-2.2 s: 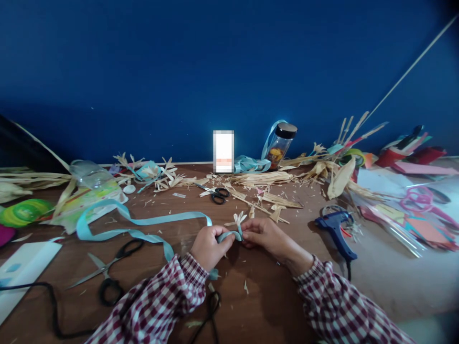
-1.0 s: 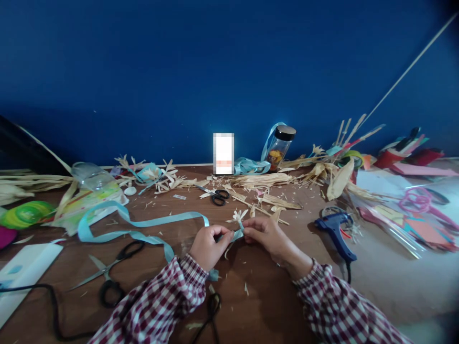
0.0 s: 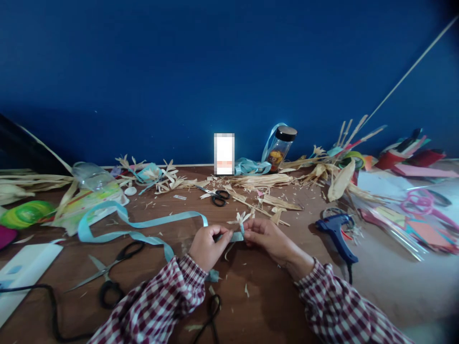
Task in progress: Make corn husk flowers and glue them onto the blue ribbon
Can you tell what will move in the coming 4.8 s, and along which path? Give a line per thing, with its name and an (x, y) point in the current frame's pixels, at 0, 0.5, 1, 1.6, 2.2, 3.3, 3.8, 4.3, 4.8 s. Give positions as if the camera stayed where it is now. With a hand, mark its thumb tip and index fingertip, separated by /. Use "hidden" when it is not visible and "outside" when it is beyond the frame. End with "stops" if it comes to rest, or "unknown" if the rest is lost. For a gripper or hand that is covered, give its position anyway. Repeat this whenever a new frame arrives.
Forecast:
long light blue ribbon: (143, 225) (143, 225) (144, 225) (145, 222) (145, 221) (145, 221) (143, 222) (135, 227) (136, 226)
corn husk flower: (240, 220) (234, 224) (233, 223) (233, 225) (233, 225) (234, 232) (234, 233) (235, 235) (229, 236)
left hand: (232, 231)/(231, 239) (230, 232)/(230, 233) (230, 236)/(226, 244) (233, 243)/(230, 253) (231, 246)/(225, 252) (231, 240)/(225, 254) (233, 245)/(226, 255) (231, 248)/(235, 250) (189, 238)/(195, 232)
right hand: (243, 235)/(242, 234) (244, 232)/(240, 230) (238, 239)/(232, 233) (237, 242)/(234, 246) (235, 252)/(240, 252) (244, 231)/(238, 240) (237, 241)/(239, 247) (258, 213)/(259, 225) (277, 223)/(265, 222)

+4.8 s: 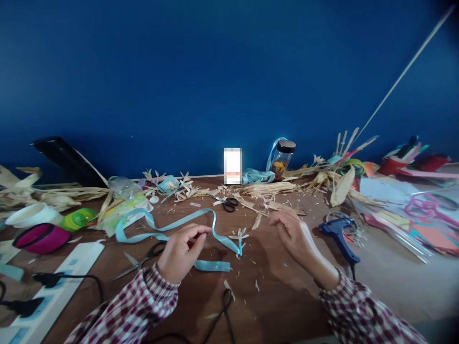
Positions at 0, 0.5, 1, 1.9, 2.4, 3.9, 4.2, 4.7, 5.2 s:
left hand: (208, 235)/(212, 231) (210, 231)/(213, 231) (243, 253)/(241, 255) (237, 264)/(240, 264) (241, 265)/(242, 267) (218, 245)/(222, 234) (217, 246)/(225, 240) (223, 251)/(228, 250) (224, 248)/(229, 244)
right hand: (280, 223)/(270, 223) (251, 234)/(253, 240) (240, 251)/(247, 258) (239, 261)/(245, 271) (242, 260)/(245, 273) (278, 184)/(274, 185) (276, 182)/(272, 178) (229, 205)/(231, 205) (235, 202)/(229, 199)

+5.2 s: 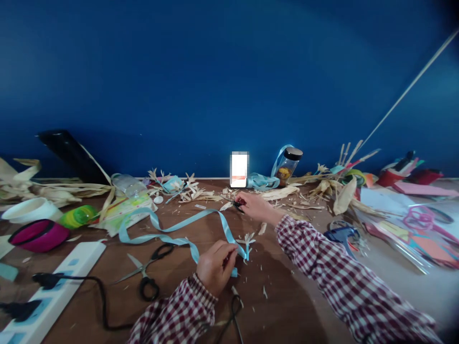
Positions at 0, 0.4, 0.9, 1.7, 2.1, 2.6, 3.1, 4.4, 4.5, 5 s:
corn husk flower: (247, 241) (247, 241) (248, 242) (243, 244) (242, 246) (241, 251) (238, 258) (231, 226) (230, 229) (229, 229)
black-handled scissors: (237, 203) (255, 207) (291, 229) (291, 264) (290, 284) (285, 290) (281, 286) (254, 218) stops
left hand: (234, 252)/(239, 249) (235, 251)/(243, 245) (239, 247)/(238, 245) (241, 258)/(240, 260) (239, 261)/(239, 264) (236, 266)/(235, 270) (238, 274)/(232, 275) (228, 232)/(233, 233) (224, 226)/(230, 234) (225, 225)/(231, 238)
right hand: (243, 206)/(237, 202) (258, 213)/(254, 205) (289, 237)/(281, 225) (283, 269)/(277, 251) (286, 295)/(279, 287) (286, 301)/(279, 297) (282, 301)/(276, 297) (259, 228)/(259, 225) stops

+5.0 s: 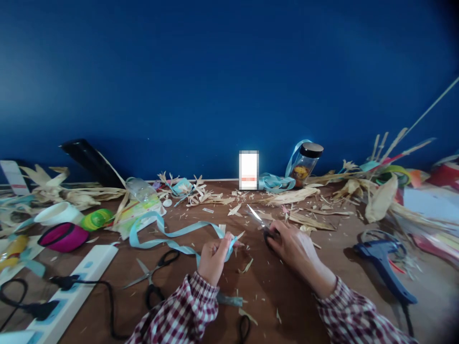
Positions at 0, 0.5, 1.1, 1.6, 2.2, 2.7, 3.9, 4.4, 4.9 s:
corn husk flower: (236, 239) (226, 230) (233, 239) (215, 219) (226, 228) (220, 223) (223, 223) stops
black-handled scissors: (264, 226) (264, 220) (264, 219) (251, 246) (257, 237) (246, 254) stops
left hand: (231, 234)/(239, 247) (239, 242)/(237, 250) (237, 244)/(238, 244) (223, 231)/(221, 233) (234, 241)/(233, 245) (228, 233)/(225, 238) (229, 236)/(229, 241) (231, 239)/(231, 244) (233, 239)/(230, 245)
right hand: (272, 237)/(272, 232) (272, 237)/(269, 229) (271, 234)/(269, 224) (253, 260)/(246, 247) (264, 247)/(253, 238) (251, 266)/(242, 261) stops

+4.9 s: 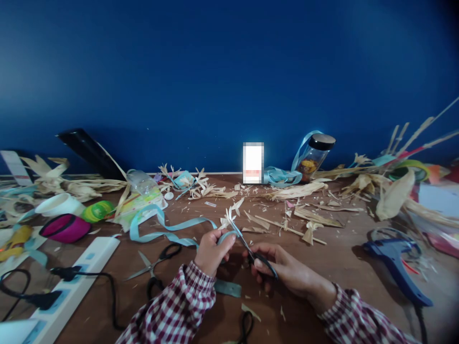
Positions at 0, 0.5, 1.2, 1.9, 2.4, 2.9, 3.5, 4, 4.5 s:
left hand: (237, 234)/(233, 240) (236, 233)/(233, 239) (235, 235)/(234, 238) (236, 233)/(232, 232) (234, 233)/(237, 230) (234, 235)/(237, 228) (235, 232)/(236, 231) (235, 234)/(230, 238) (236, 236)/(233, 238)

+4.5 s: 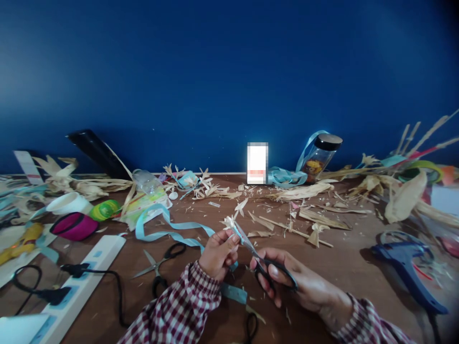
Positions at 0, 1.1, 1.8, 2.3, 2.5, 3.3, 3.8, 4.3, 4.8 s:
black-handled scissors: (259, 257) (267, 259) stops
left hand: (241, 236)/(237, 239) (242, 235)/(236, 240) (232, 230)/(228, 234) (233, 230)/(231, 230) (236, 231)/(238, 232) (238, 233)/(240, 233) (240, 237)/(242, 236) (246, 239)/(242, 243) (244, 238)/(240, 244)
right hand: (268, 269)/(253, 267) (281, 270)/(266, 272) (286, 275)/(270, 277) (283, 274)/(269, 274) (283, 272)/(269, 274) (281, 272)/(266, 273) (280, 272)/(265, 273) (277, 272)/(263, 271) (278, 269)/(264, 271)

